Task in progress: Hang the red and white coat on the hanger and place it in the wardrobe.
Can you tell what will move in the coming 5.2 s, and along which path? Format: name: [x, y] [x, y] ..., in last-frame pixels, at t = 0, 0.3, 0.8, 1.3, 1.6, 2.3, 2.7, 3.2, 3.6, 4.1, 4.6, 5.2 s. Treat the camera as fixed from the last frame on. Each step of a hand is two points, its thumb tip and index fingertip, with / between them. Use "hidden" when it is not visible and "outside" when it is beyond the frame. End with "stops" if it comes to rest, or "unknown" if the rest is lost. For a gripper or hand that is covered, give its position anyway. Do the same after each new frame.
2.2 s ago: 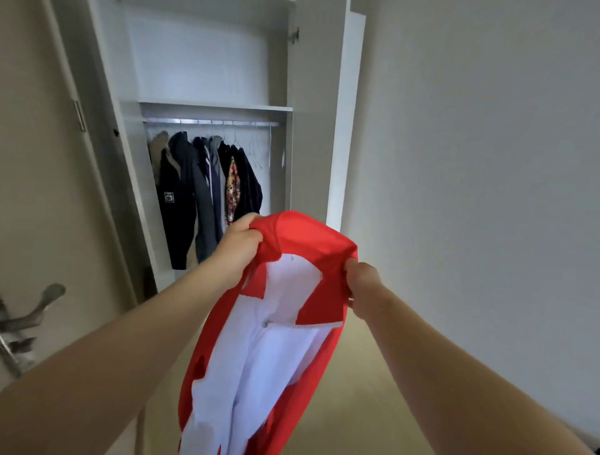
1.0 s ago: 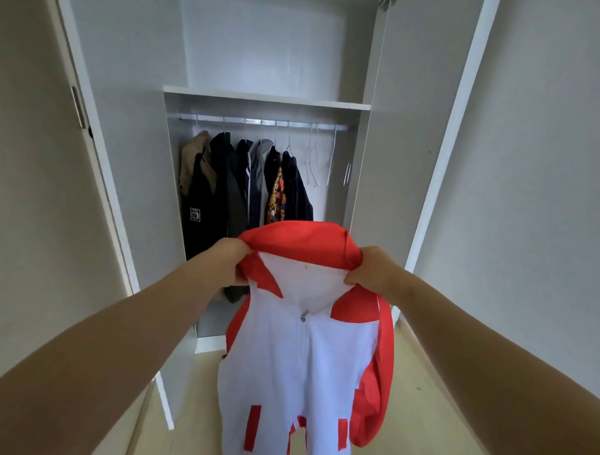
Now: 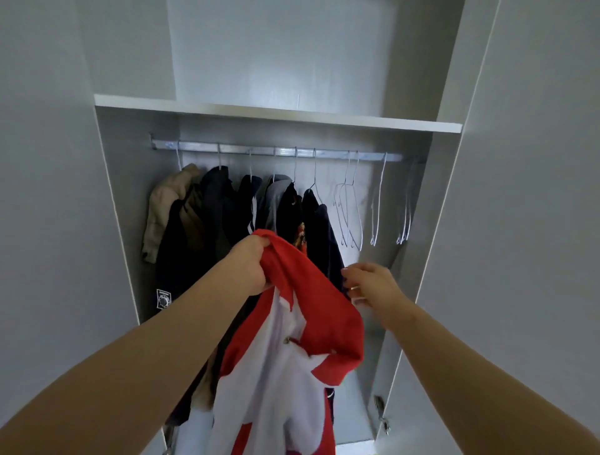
red and white coat: [286, 347] [306, 279] [301, 263] [300, 261] [304, 266] [288, 348] [284, 396] outside [319, 431] [284, 418] [286, 420] [280, 431]
white wire hanger: [342, 211] [342, 211] [342, 211] [338, 199] [337, 204] [354, 251] [325, 287] [362, 323] [404, 335] [420, 369] [410, 397] [412, 389]
left hand: [279, 241]/[278, 253] [293, 211]/[298, 216] [283, 210]/[285, 215] [285, 214]/[287, 218] [294, 213]/[296, 218] [275, 230]/[277, 218] [295, 251]/[306, 236] [370, 305]/[384, 280] [280, 280]/[282, 292] [283, 286]/[297, 287] [284, 268]/[296, 275] [263, 263]/[276, 270]
right hand: [342, 272]/[342, 274] [350, 234]/[346, 235] [342, 220]/[349, 212] [345, 203]/[340, 203] [349, 217]/[345, 220] [380, 312]/[384, 334] [426, 356]/[434, 379] [385, 321]/[383, 324] [455, 306]/[460, 319] [468, 338]/[474, 361] [419, 355]/[429, 384] [440, 350]/[447, 378]

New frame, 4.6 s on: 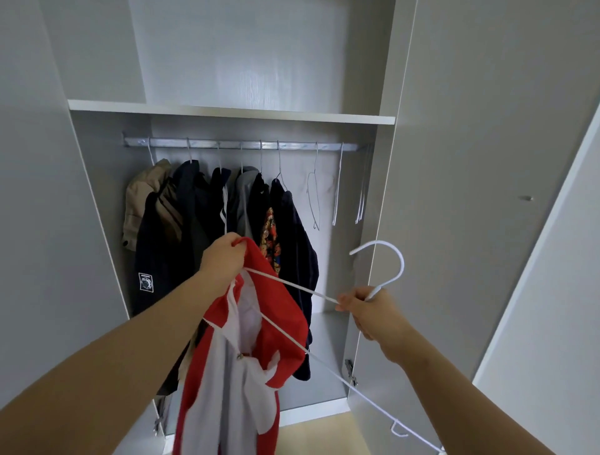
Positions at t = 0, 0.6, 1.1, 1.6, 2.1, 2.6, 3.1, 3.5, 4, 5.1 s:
red and white coat: [242, 352] [237, 357] [216, 361] [259, 361] [258, 346] [239, 331] [217, 337] [225, 339] [226, 357] [241, 357]
white wire hanger: [342, 333] [343, 329] [329, 327] [313, 317] [316, 286] [300, 231] [242, 240] [225, 244] [210, 273] [217, 264]
left hand: [239, 240]/[248, 245] [219, 234]/[231, 241] [237, 230]/[247, 237] [294, 261]/[308, 264] [298, 227]/[280, 235] [257, 182]/[253, 200] [193, 208]/[194, 212] [165, 218]/[175, 235] [185, 235]/[191, 248] [237, 254]/[235, 241]
right hand: [338, 295]/[340, 311] [352, 289]/[353, 307] [322, 282]/[326, 301] [307, 277]/[314, 291] [323, 230]/[328, 240] [293, 316]/[308, 308] [311, 288]/[305, 292] [343, 238]/[303, 269] [315, 273]/[312, 281] [301, 238]/[293, 234]

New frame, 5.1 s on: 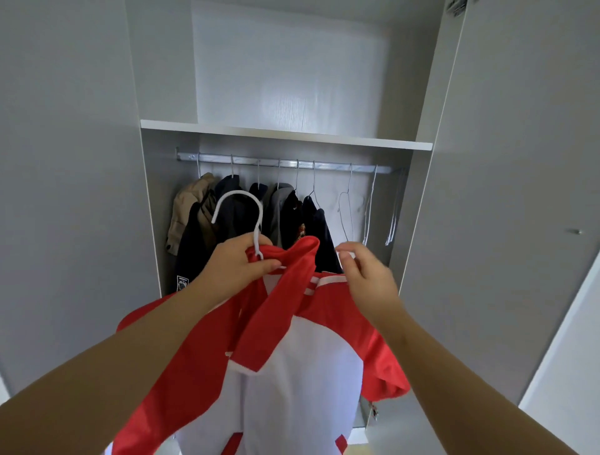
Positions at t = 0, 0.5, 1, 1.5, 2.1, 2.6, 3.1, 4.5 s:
red and white coat: [277, 361] [286, 362] [305, 360] [306, 358] [366, 374] [413, 365] [366, 294] [337, 223]
white wire hanger: [260, 272] [301, 277] [320, 267] [332, 265] [388, 288] [411, 292] [365, 255] [335, 174]
left hand: [278, 264]/[278, 251] [256, 262]/[260, 260] [297, 258]/[298, 246] [291, 253]/[289, 259] [357, 277]/[353, 282] [340, 267]/[347, 267] [326, 228]/[328, 225] [317, 210]/[319, 205]
right hand: [339, 254]/[331, 249] [332, 299]/[327, 303] [339, 302]/[332, 297] [385, 299]/[381, 298] [394, 298]/[395, 308] [421, 305]/[415, 309] [373, 275]/[370, 274] [337, 186]/[336, 185]

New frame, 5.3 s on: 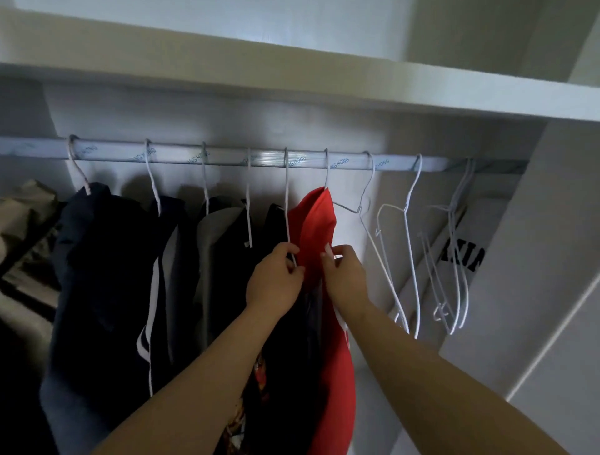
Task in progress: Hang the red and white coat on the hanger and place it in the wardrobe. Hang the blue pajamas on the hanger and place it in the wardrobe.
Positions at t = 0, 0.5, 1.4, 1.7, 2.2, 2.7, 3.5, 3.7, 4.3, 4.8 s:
red and white coat: [326, 319] [313, 369] hidden hidden hidden hidden hidden hidden hidden hidden
left hand: [301, 262]/[299, 246] [318, 367]/[321, 357] unknown
right hand: [325, 248]/[329, 251] [355, 375]/[353, 382] unknown

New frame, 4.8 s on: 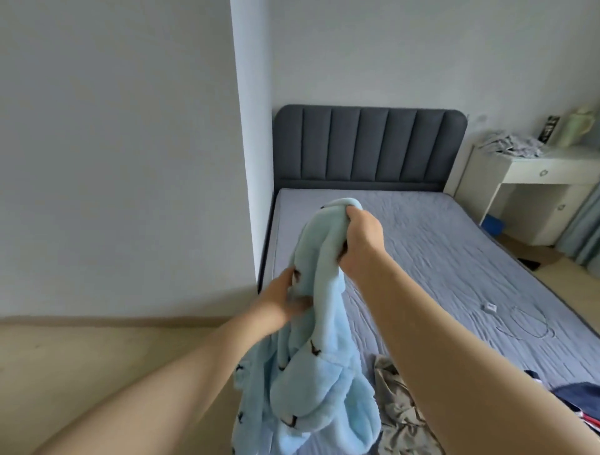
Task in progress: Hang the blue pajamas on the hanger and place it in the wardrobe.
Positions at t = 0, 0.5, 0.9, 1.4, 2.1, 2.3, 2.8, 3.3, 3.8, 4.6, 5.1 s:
light blue fleece pajama top: [314, 338] [265, 306] [250, 300] [239, 283] outside outside outside outside outside outside outside
left hand: [318, 295]/[307, 270] [244, 197]/[251, 197] [225, 154]/[221, 149] [135, 271]/[136, 263] outside outside unknown
right hand: [342, 214]/[331, 214] [261, 249]/[279, 217] [267, 191]/[267, 182] [191, 168]/[198, 172] outside outside outside outside outside outside outside

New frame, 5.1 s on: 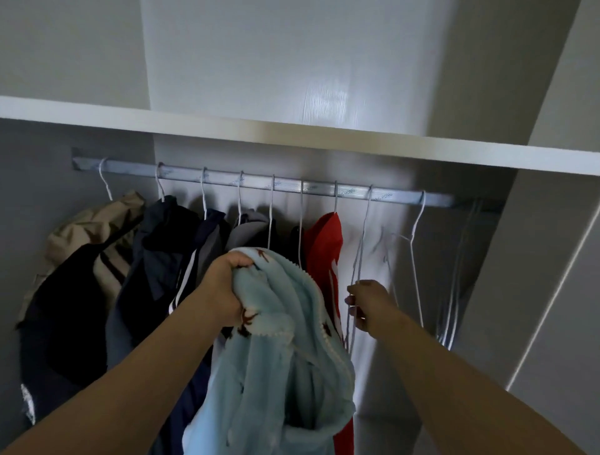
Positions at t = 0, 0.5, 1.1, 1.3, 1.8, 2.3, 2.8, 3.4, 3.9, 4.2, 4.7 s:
light blue fleece pajama top: [277, 356] [276, 354] outside outside hidden hidden hidden hidden hidden hidden hidden
white wire hanger: [356, 277] [354, 264] [378, 429] outside hidden hidden hidden hidden hidden hidden hidden
left hand: [258, 263]/[272, 266] [261, 258]/[273, 268] [232, 341]/[243, 362] [196, 436]/[214, 454] unknown
right hand: [349, 291]/[349, 287] [350, 272]/[339, 272] [363, 444]/outside outside unknown

